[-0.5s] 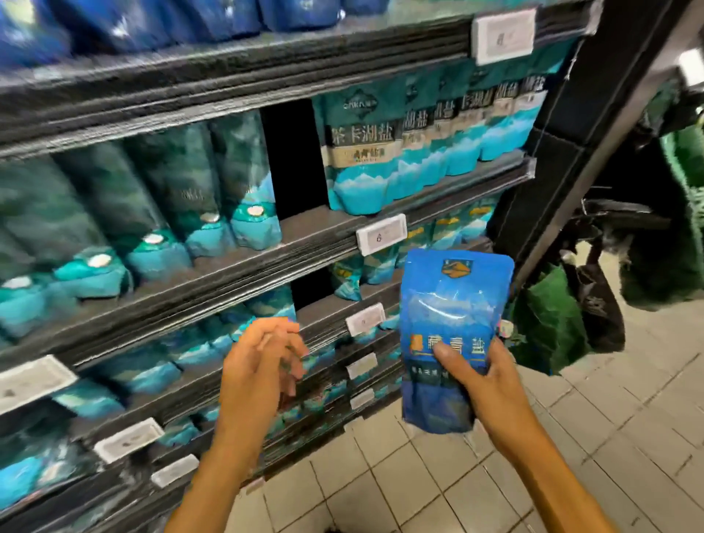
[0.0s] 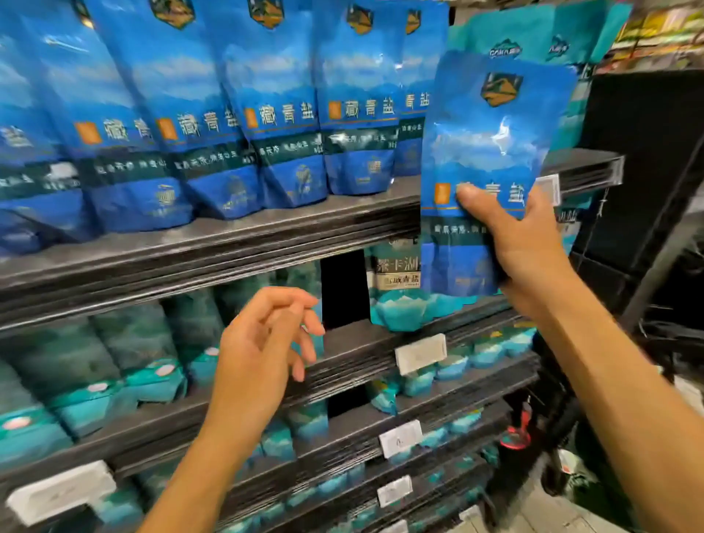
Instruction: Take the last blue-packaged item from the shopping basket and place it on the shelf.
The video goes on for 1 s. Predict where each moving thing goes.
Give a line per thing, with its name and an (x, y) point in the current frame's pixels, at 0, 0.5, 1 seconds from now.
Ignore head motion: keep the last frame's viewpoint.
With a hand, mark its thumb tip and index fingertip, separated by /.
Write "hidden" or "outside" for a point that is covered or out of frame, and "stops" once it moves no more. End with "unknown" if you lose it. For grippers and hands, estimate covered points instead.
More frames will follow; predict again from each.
blue salt pouch: (487, 174) (447, 84) (443, 92)
left hand: (298, 305)/(317, 310) (299, 292)/(322, 295) (297, 299)/(318, 296)
right hand: (457, 195)/(462, 180) (435, 110)/(432, 88) (434, 139)/(430, 124)

